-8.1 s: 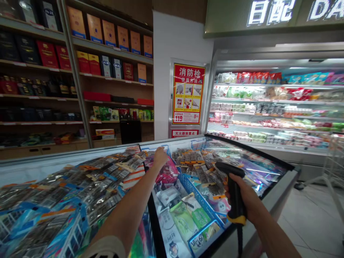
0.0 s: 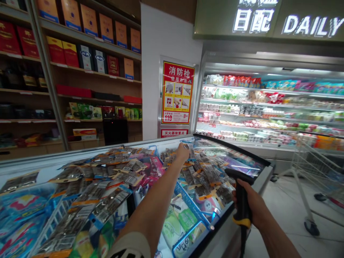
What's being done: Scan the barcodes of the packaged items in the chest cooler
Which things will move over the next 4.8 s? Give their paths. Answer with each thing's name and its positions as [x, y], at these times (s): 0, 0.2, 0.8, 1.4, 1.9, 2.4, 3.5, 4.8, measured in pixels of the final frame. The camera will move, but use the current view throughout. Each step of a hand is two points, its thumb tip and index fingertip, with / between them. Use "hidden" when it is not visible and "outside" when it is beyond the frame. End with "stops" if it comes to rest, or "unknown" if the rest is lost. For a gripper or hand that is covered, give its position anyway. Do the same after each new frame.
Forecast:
black and yellow barcode scanner: [241, 197] [250, 201] [233, 196] [209, 195] [195, 203] [189, 211] [190, 207] [187, 196]
clear snack packet with blue trim: hidden hidden hidden [119, 207] [141, 160] [153, 158] [156, 157] hidden
right hand: [235, 180]/[234, 186] [244, 183]/[243, 188] [226, 179]/[226, 184] [202, 178]/[202, 184] [187, 183]/[185, 190] [181, 189]/[179, 198] [183, 187]/[181, 194] [179, 179]/[177, 186]

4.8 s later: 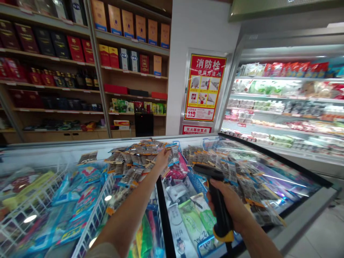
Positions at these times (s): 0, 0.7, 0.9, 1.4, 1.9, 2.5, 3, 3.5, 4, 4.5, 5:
black and yellow barcode scanner: [218, 200] [205, 200] [203, 185] [246, 185] [271, 197] [235, 190] [219, 190] [200, 196] [187, 203] [188, 195] [194, 194]
clear snack packet with blue trim: [173, 154] [173, 155] [178, 154] [189, 151] [219, 155] hidden hidden hidden hidden hidden hidden
clear snack packet with tan trim: hidden hidden hidden hidden hidden hidden [159, 159] [156, 157] [152, 156] [148, 154] [141, 154]
right hand: [209, 180]/[206, 187] [197, 179]/[195, 186] [198, 171]/[196, 178] [242, 171]/[240, 175] [263, 179]/[261, 184] [230, 174]/[227, 178] [213, 174]/[212, 179] [194, 178]/[191, 185] [180, 182]/[178, 191] [179, 179]/[181, 191] [184, 180]/[188, 192]

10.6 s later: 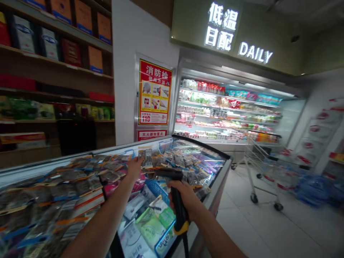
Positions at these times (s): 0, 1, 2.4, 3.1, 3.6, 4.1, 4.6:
black and yellow barcode scanner: [177, 200] [188, 197] [199, 193] [190, 190] [176, 188] [177, 188] [172, 180]
clear snack packet with orange trim: hidden [152, 158] [166, 154] hidden hidden hidden hidden
clear snack packet with orange trim: hidden hidden hidden hidden [59, 245] [63, 241] [107, 194]
right hand: [172, 182]/[170, 188] [181, 180]/[179, 188] [194, 176]/[192, 184] [186, 173]/[185, 181] [170, 175]/[170, 183] [171, 175]/[171, 182] [166, 170]/[166, 177]

